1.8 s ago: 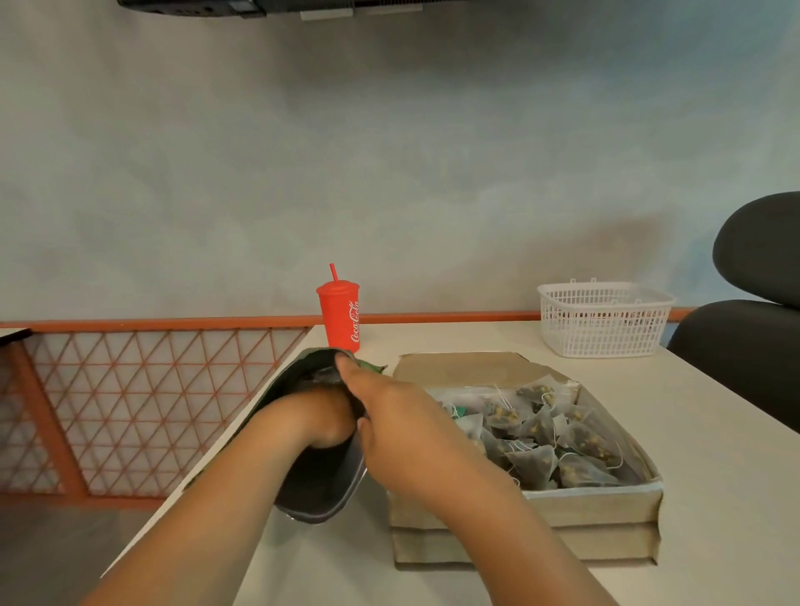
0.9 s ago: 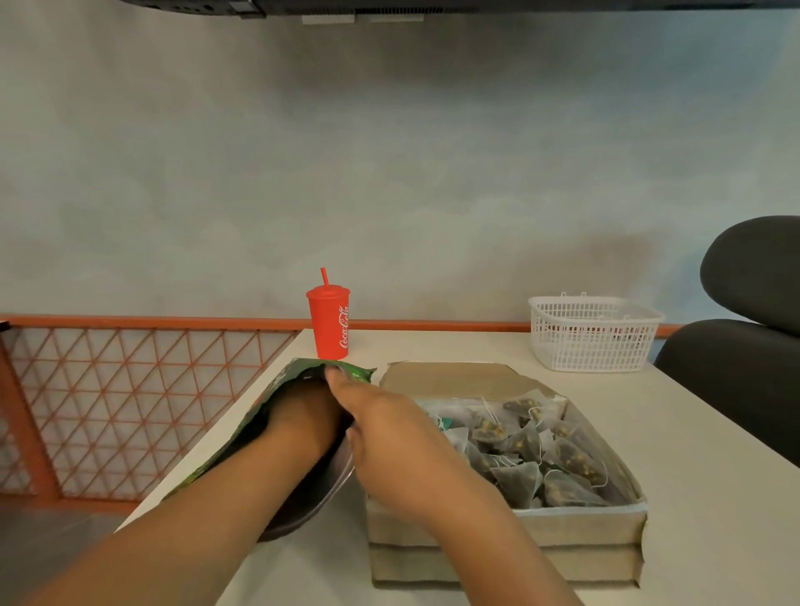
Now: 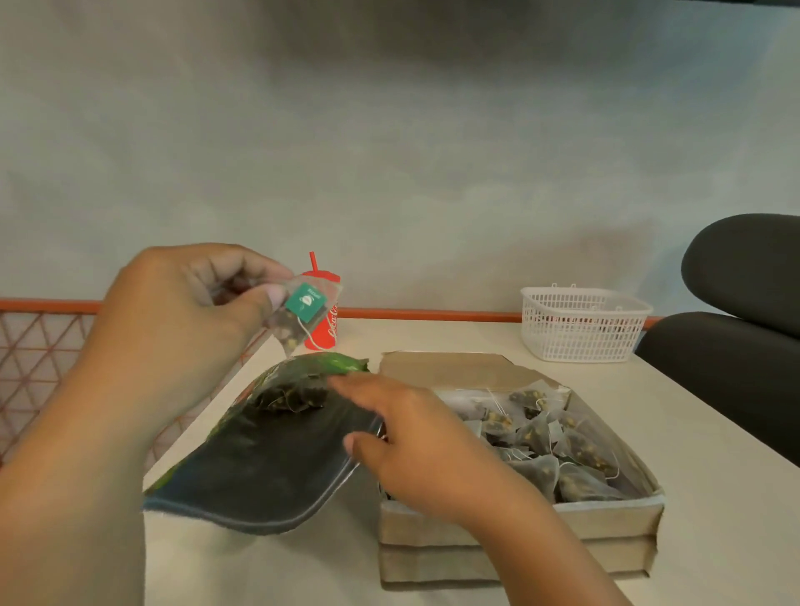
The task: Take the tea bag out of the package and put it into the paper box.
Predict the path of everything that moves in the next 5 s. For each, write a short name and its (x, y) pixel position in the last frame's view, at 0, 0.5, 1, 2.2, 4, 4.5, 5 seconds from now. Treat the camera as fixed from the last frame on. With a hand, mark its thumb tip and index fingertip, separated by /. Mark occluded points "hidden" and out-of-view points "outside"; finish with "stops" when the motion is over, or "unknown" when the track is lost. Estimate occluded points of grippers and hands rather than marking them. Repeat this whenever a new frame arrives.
green tea pouch: (275, 444) (288, 470) (288, 470) (314, 439) (299, 432) (295, 431) (301, 415)
pyramid tea bag: (302, 312) (334, 357) (401, 363) (521, 446) stops
left hand: (282, 283)/(306, 268) (330, 323)/(348, 311) (384, 363)/(406, 343) (304, 392)/(351, 348) unknown
right hand: (339, 426)/(312, 360) (318, 455)/(316, 422) (389, 371)/(387, 362) (522, 391)/(513, 378) (345, 429)/(301, 351) (337, 434)/(294, 355) (353, 415)/(333, 339)

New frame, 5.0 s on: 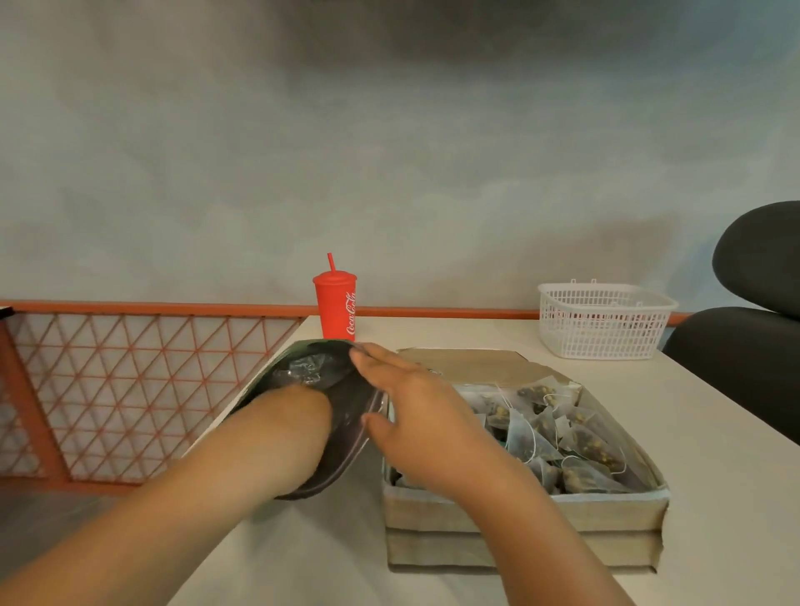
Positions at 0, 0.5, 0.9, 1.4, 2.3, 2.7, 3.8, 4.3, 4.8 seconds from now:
green tea pouch: (312, 406) (294, 421) (275, 462) (255, 448) (255, 448) (245, 442) (201, 481) (222, 495) (251, 412)
pyramid tea bag: hidden (312, 321) (350, 371) (221, 461) hidden hidden hidden hidden hidden
left hand: (303, 467)/(315, 441) (301, 313)/(315, 295) (347, 344)/(361, 328) (397, 363)/(407, 358) (175, 521)/(179, 509) (127, 511)/(152, 476) unknown
right hand: (358, 405)/(340, 335) (371, 395)/(353, 333) (329, 455)/(307, 441) (374, 393)/(364, 382) (334, 470)/(303, 491) (321, 451)/(270, 409) (292, 460)/(212, 398) (299, 467)/(207, 409) (349, 399)/(282, 344)

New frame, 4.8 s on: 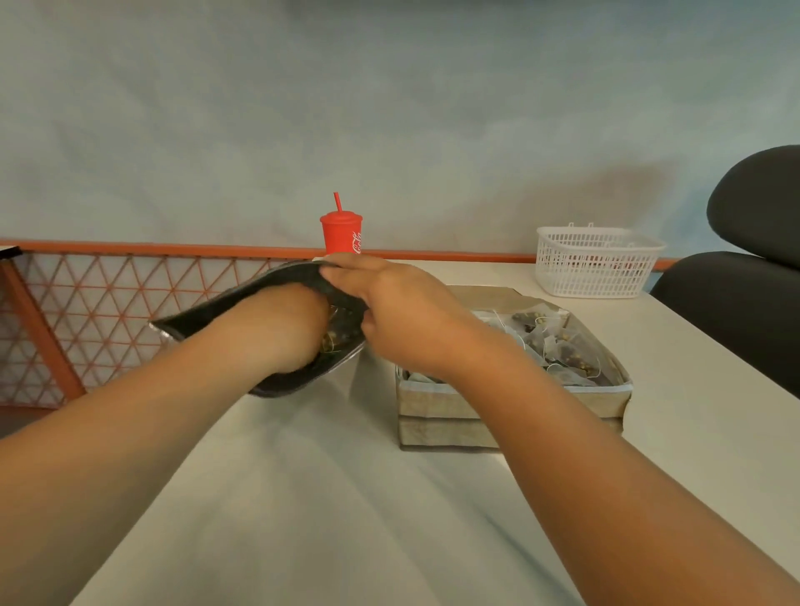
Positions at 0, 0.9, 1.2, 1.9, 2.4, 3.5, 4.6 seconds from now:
green tea pouch: (281, 325) (292, 377) (327, 375) stops
pyramid tea bag: hidden (330, 274) (349, 277) (376, 306) (368, 279) (377, 253) (458, 278)
pyramid tea bag: hidden (323, 356) (321, 357) (405, 333) (419, 341) hidden hidden
left hand: (311, 319)/(311, 315) (323, 293)/(324, 288) (344, 297)/(341, 292) (364, 321)/(374, 305) (378, 288)/(377, 283) (367, 257)/(374, 233) (446, 285)/(466, 267)
right hand: (371, 305)/(312, 259) (354, 380)/(340, 379) (334, 382)/(317, 320) (391, 307)/(387, 303) (396, 302)/(407, 316) (483, 346)/(468, 313) (456, 286)/(446, 264)

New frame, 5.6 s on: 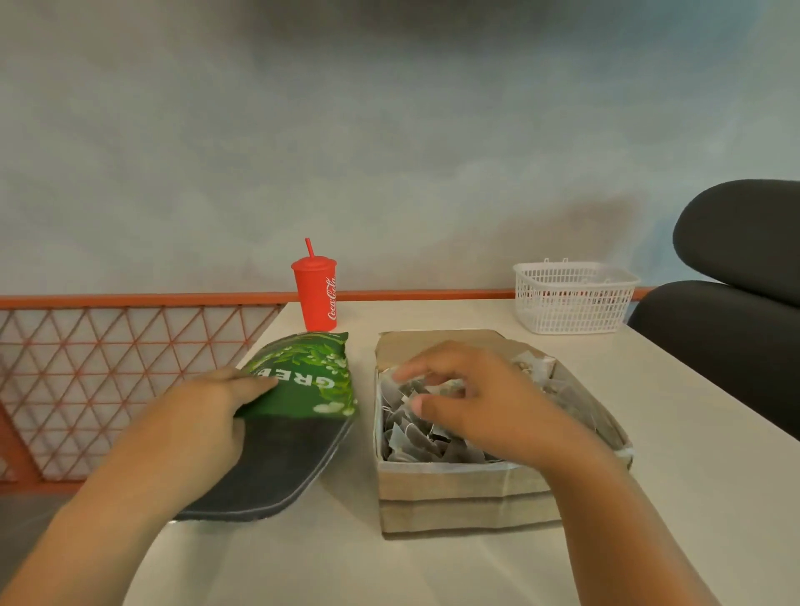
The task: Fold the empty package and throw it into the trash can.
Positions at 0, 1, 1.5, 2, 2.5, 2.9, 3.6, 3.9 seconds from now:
green tea pouch: (281, 412) (256, 392) (259, 406) (263, 404) (283, 355) (280, 350) (301, 321) (291, 324)
left hand: (233, 394)/(282, 350) (150, 251)/(158, 262) (220, 222)/(214, 245) (246, 205)/(247, 219) (232, 177)/(236, 187) (239, 209)/(246, 231) (204, 212)/(217, 237) (192, 218)/(211, 247)
right hand: (402, 398)/(379, 377) (349, 277)/(343, 182) (272, 235)/(268, 247) (255, 226)/(249, 232) (336, 248)/(338, 253) (334, 261)/(337, 275) (375, 257)/(370, 259) (359, 267)/(350, 263)

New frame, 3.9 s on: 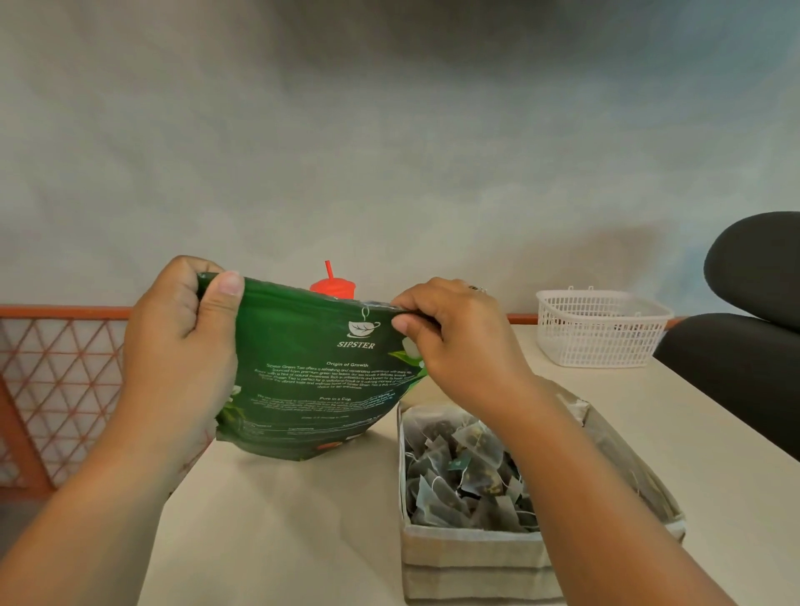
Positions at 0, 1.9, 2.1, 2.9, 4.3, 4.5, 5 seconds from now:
green tea pouch: (319, 369) (325, 332) (318, 320) (295, 383) (292, 383) (289, 381) (289, 392)
left hand: (225, 264)/(243, 295) (193, 371)/(190, 325) (186, 350)/(205, 326) (193, 344)/(219, 319) (215, 362)/(223, 316) (209, 362)/(217, 317) (218, 381)/(211, 337)
right hand: (393, 315)/(383, 308) (415, 373)/(406, 363) (414, 361)/(404, 335) (391, 377)/(380, 360) (384, 378)/(374, 364) (382, 382)/(376, 361) (351, 420)/(383, 343)

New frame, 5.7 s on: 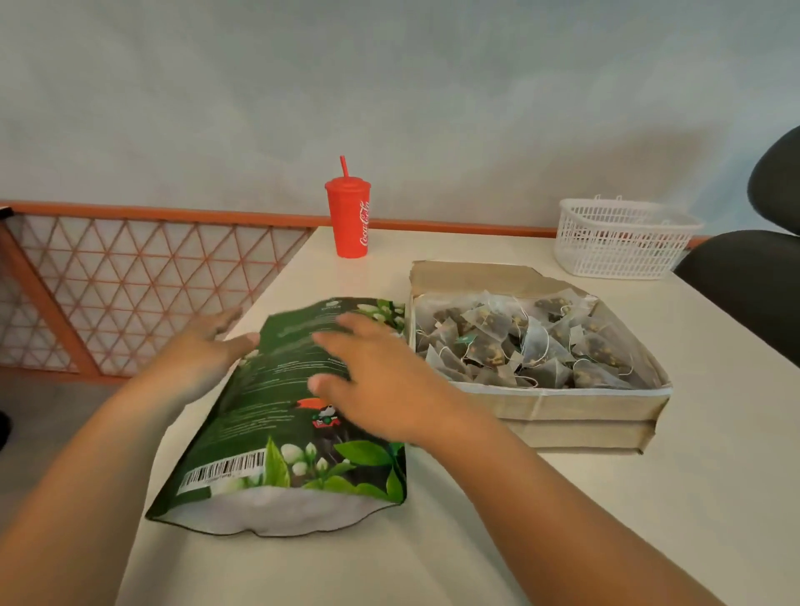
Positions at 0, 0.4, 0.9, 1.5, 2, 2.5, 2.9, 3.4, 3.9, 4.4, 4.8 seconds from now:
green tea pouch: (298, 412) (309, 395) (310, 374) (309, 369) (310, 370) (312, 369) (320, 372) (309, 359) (312, 357) (303, 354) (306, 343)
left hand: (261, 331)/(249, 302) (278, 522)/(297, 379) (256, 460)/(293, 389) (278, 509)/(294, 413) (315, 396)/(296, 366) (306, 375)/(302, 349) (325, 335)/(321, 313) (260, 481)/(288, 412) (233, 411)/(223, 399) (231, 352)/(222, 357) (250, 409)/(236, 352)
right hand: (307, 374)/(309, 321) (301, 482)/(285, 391) (343, 469)/(289, 428) (303, 493)/(309, 418) (328, 442)/(337, 391) (316, 378)/(325, 347) (317, 378)/(327, 344) (325, 372)/(343, 338) (335, 373)/(325, 369) (330, 408)/(348, 347) (364, 392)/(360, 356)

